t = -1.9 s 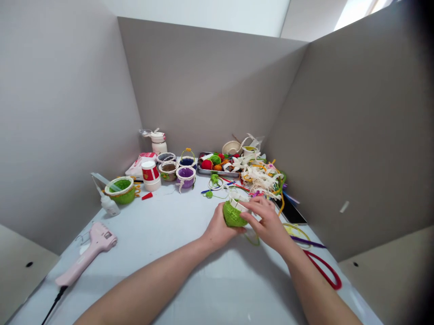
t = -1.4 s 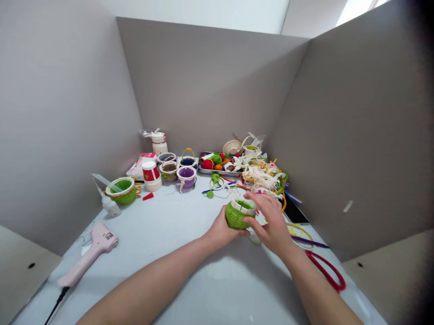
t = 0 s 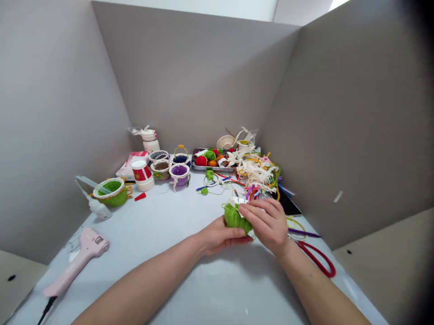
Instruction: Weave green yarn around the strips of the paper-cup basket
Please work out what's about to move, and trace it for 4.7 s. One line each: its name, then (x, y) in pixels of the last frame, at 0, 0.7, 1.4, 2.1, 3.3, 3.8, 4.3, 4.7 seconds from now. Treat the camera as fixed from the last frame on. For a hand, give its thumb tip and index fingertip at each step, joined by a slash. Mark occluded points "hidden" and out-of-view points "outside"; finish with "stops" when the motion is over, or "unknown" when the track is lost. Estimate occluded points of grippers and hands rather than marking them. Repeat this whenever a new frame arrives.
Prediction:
green yarn-woven paper-cup basket: (237, 217) (239, 219) (238, 221) (235, 216) (232, 218) (238, 220) (245, 223) (246, 222)
left hand: (247, 233)/(250, 214) (243, 237)/(252, 223) (238, 243)/(252, 229) (244, 235)/(236, 201) (240, 233)/(233, 208) unknown
right hand: (248, 217)/(237, 210) (253, 220)/(241, 214) (252, 226)/(244, 217) (232, 231)/(234, 196) (239, 215)/(230, 201) (240, 221)/(236, 197) (248, 204)/(249, 206) (248, 201)/(252, 209)

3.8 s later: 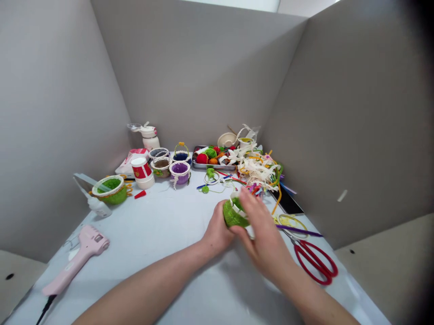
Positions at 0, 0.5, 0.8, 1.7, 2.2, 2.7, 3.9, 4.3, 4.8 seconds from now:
green yarn-woven paper-cup basket: (239, 219) (247, 222) (247, 221) (245, 218) (244, 213) (232, 208) (236, 207) (237, 210) (235, 219)
green yarn strand: hidden (232, 197) (234, 196) (236, 193) (240, 209) (245, 230) (251, 225) (249, 229) (238, 194)
right hand: (242, 220)/(238, 195) (250, 202)/(251, 204) (249, 199)/(253, 208) (255, 206)/(255, 213) unknown

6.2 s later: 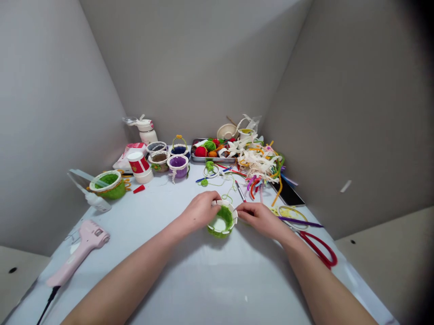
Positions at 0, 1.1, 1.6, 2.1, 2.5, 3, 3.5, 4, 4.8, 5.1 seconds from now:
green yarn-woven paper-cup basket: (222, 220) (226, 224) (226, 224) (226, 224) (229, 226) (230, 229) (231, 229) (231, 229) (235, 232) (233, 232)
green yarn strand: (229, 193) (229, 190) (232, 201) (233, 202) (230, 190) (231, 191) (237, 208) (241, 213) (232, 197) (251, 220)
left hand: (218, 206)/(221, 205) (226, 209)/(227, 207) (229, 206)/(227, 209) (228, 206)/(227, 209) (227, 210)/(230, 208) (229, 211)/(234, 209) (234, 209)/(232, 213) (233, 209)/(232, 213) (230, 211)/(230, 214) (237, 213)/(236, 215)
right hand: (237, 213)/(234, 218) (238, 210)/(234, 214) (238, 205)/(237, 209) (245, 214)/(243, 218) (240, 215)/(236, 219) (241, 212)/(238, 217) (242, 208)/(242, 213) (250, 214)/(250, 220) (248, 221)/(247, 226) (250, 211)/(246, 215)

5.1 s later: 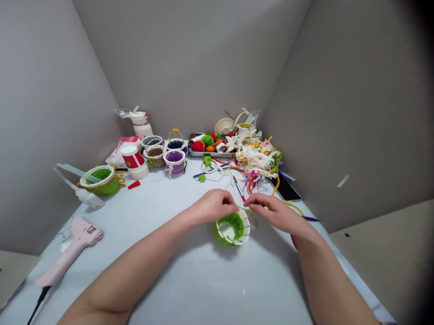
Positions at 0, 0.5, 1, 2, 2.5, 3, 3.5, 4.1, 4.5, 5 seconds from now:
green yarn-woven paper-cup basket: (231, 227) (232, 226) (234, 227) (233, 222) (240, 210) (228, 201) (230, 201) (231, 215) (238, 219) (234, 219)
green yarn strand: (250, 215) (229, 186) (229, 189) (229, 192) (229, 184) (226, 177) (226, 176) (230, 185) stops
left hand: (236, 208)/(234, 210) (235, 204)/(232, 207) (235, 206)/(230, 204) (219, 239)/(235, 212) (236, 232)/(244, 201) (238, 219)/(238, 189) (241, 221)/(238, 190) (229, 221)/(226, 185) (245, 228)/(247, 206) (241, 238)/(238, 199)
right hand: (249, 206)/(245, 210) (241, 210)/(246, 217) (241, 210)/(245, 217) (235, 202)/(238, 207) (247, 188)/(244, 187) (221, 230)/(222, 190) (224, 225)/(226, 188) (237, 196)/(241, 206) (236, 199)/(238, 208) (233, 197)/(236, 207)

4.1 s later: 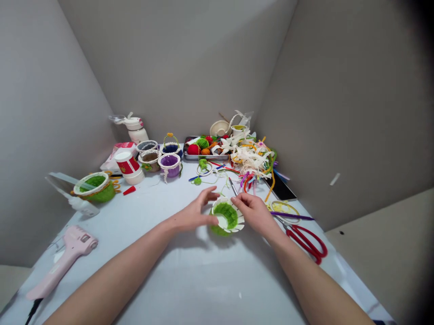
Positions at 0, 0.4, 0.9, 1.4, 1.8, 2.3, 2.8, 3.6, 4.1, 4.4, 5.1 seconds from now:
green yarn-woven paper-cup basket: (226, 218) (231, 222) (227, 222) (222, 223) (217, 213) (205, 228) (202, 218) (205, 221) (206, 226) (207, 226) (202, 222)
green yarn strand: (224, 188) (222, 191) (224, 190) (223, 192) (226, 190) (221, 196) (221, 203) (221, 204) (221, 205) (222, 203) (217, 190)
left hand: (222, 224)/(220, 188) (238, 231)/(240, 208) (235, 241)/(232, 201) (229, 247)/(221, 195) (196, 195)/(217, 199) (199, 206)/(214, 202) (204, 225)/(216, 204) (204, 226)/(216, 212) (202, 231)/(215, 217) (203, 233)/(215, 218) (202, 237)/(199, 197)
right hand: (231, 198)/(235, 208) (230, 202)/(232, 210) (227, 200)/(230, 209) (227, 199)/(231, 210) (232, 198)/(232, 206) (223, 220)/(216, 212) (225, 207)/(226, 214) (225, 211)/(223, 216) (224, 213)/(221, 218) (225, 214)/(221, 219) (201, 228)/(202, 207)

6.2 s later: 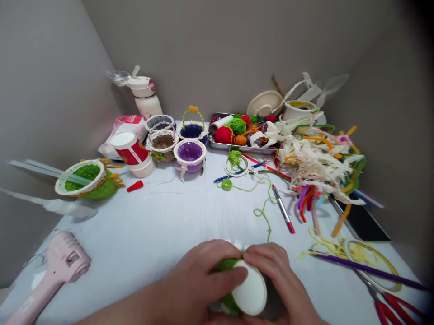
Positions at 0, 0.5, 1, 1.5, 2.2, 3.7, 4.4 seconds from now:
green yarn-woven paper-cup basket: (241, 286) (248, 287) (247, 293) (256, 304) (247, 289) (245, 297) outside
green yarn strand: (262, 215) (265, 214) (272, 248) (278, 259) (276, 236) (275, 240) (284, 278)
left hand: outside/(261, 276) (246, 323)/(255, 279) (249, 321)/(253, 280) (247, 319)/(264, 288) (250, 297)/(266, 271) (240, 290)/(270, 281) (229, 311)/outside
right hand: (247, 308)/(249, 257) (272, 257)/(254, 243) (283, 240)/(274, 239) (302, 246)/(293, 244) (267, 285)/(263, 282) (274, 297)/(262, 301) outside

